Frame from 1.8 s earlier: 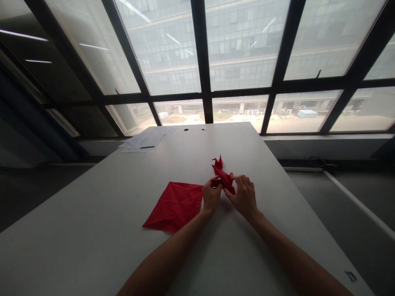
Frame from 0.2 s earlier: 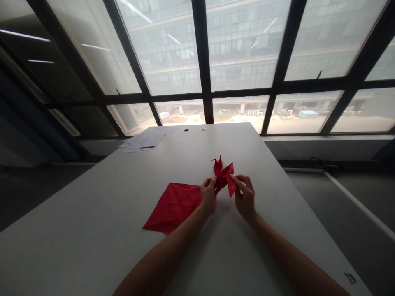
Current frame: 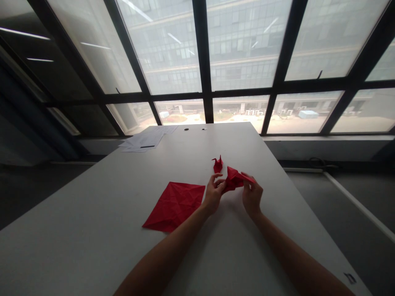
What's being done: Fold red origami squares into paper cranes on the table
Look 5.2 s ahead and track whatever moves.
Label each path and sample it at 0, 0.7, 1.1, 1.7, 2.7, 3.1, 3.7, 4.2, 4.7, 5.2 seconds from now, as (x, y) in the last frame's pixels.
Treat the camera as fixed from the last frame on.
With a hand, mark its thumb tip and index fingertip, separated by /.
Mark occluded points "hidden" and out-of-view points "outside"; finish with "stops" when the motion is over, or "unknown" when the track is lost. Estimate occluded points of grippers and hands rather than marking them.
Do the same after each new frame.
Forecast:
red origami paper (crane / creased square): (233, 179) (237, 186) (237, 183) (236, 176) (234, 187) (242, 182) (241, 180) (235, 182) (235, 182) (232, 183)
left hand: (226, 182)/(222, 176) (234, 191)/(233, 178) (227, 184)/(231, 182) (219, 176)/(221, 174) (236, 191)/(237, 186) (239, 198)/(246, 197) (224, 181)/(220, 178) (234, 191)/(230, 189) (227, 184)/(227, 182) (229, 184)/(229, 184)
right hand: (245, 178)/(241, 173) (242, 179)/(238, 182) (244, 177)/(241, 182) (245, 172)/(242, 175) (241, 179)/(240, 180) (248, 173)/(246, 175) (250, 172)/(250, 174) (245, 177)/(243, 177) (251, 182)/(251, 183) (245, 188)/(245, 190)

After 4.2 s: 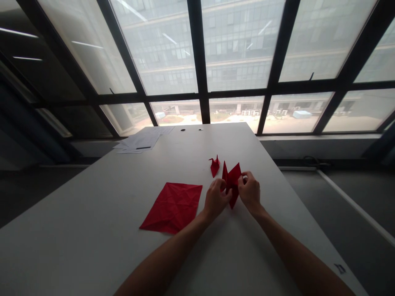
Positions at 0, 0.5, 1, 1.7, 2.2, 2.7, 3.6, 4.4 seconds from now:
red origami paper (crane / creased square): (231, 182) (232, 181) (229, 183) (233, 182) (226, 181) (231, 182) (233, 190) (233, 189)
left hand: (231, 191)/(227, 188) (224, 183)/(224, 181) (226, 184)/(226, 184) (224, 182)/(224, 176) (220, 178)/(219, 178) (216, 181)/(216, 177) (228, 186)/(226, 185) (229, 186)/(228, 183)
right hand: (242, 176)/(240, 176) (248, 180)/(248, 182) (241, 187)/(241, 189) (245, 186)/(245, 188) (242, 188)/(242, 189) (252, 186)/(251, 184) (249, 185)/(249, 184) (248, 185)/(248, 185)

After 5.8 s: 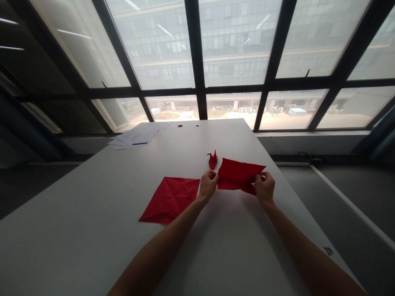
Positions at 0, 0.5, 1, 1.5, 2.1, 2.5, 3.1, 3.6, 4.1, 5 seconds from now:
red origami paper (crane / creased square): (238, 175) (234, 180) (227, 189) (229, 190) (225, 196) (227, 195) (240, 204) (219, 208) (167, 195) (177, 201)
left hand: (220, 175)/(218, 178) (218, 170)/(215, 167) (236, 201)/(238, 191) (235, 195)/(235, 185) (237, 207)/(234, 183) (241, 206)/(237, 185) (250, 230)/(246, 201) (216, 174)/(215, 172) (148, 193)/(158, 190) (181, 190)/(183, 179)
right hand: (256, 174)/(256, 175) (249, 175)/(248, 176) (242, 182)/(240, 182) (248, 193)/(248, 197) (243, 195)/(234, 184) (242, 201)/(239, 187) (243, 186)/(243, 183) (218, 180)/(215, 180) (190, 194)/(180, 183) (173, 221)/(176, 208)

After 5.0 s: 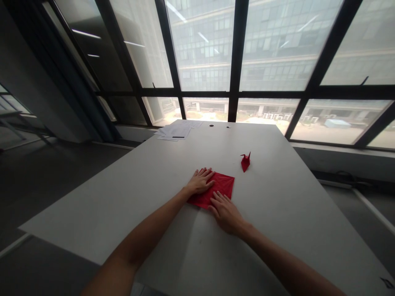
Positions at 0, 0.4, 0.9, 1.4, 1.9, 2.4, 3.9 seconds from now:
red origami paper (crane / creased square): (214, 190) (209, 195) (212, 194) (209, 194) (214, 195) (206, 200) (199, 193)
red origami crane: (246, 163) (246, 163) (246, 163) (246, 163) (246, 163) (246, 163) (259, 171)
left hand: (214, 182)/(215, 173) (206, 176)/(206, 171) (216, 189)/(220, 179) (202, 182)/(202, 173) (212, 192)/(213, 179) (209, 192)/(209, 179) (252, 163)/(251, 165)
right hand: (210, 206)/(210, 196) (213, 203)/(218, 187) (217, 190)/(218, 178) (216, 187)/(220, 176) (219, 189)/(225, 177) (218, 187)/(225, 176) (272, 166)/(271, 167)

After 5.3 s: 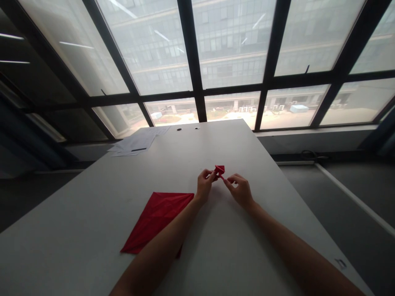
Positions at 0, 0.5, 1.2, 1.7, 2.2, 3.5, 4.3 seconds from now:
red origami crane: (220, 171) (226, 177) (232, 173) (233, 173) (228, 178) (224, 181) (221, 178)
left hand: (216, 171)/(214, 176) (226, 178)/(223, 181) (228, 179)/(229, 177) (229, 180)/(229, 176) (224, 177)/(225, 176) (220, 175)/(219, 182) (219, 173)/(218, 174)
right hand: (224, 180)/(227, 184) (228, 176)/(229, 174) (233, 175)/(239, 169) (230, 178)/(239, 164) (233, 176)/(241, 164) (226, 183)/(226, 185) (234, 174)/(233, 174)

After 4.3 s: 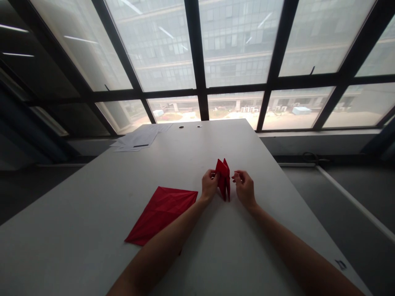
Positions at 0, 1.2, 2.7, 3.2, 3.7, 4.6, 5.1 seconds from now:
red origami crane: (223, 177) (224, 174) (235, 168) (234, 168) (226, 166) (229, 166) (230, 169)
left hand: (221, 171)/(219, 173) (218, 171)/(217, 171) (217, 169)/(216, 167) (229, 179)/(221, 162) (223, 173)/(222, 171) (224, 172)/(216, 168) (225, 175)/(223, 173)
right hand: (236, 173)/(234, 173) (235, 174)/(235, 174) (243, 169)/(243, 171) (239, 173)/(240, 174) (239, 170)/(238, 174) (235, 173)/(234, 177) (235, 174)/(233, 177)

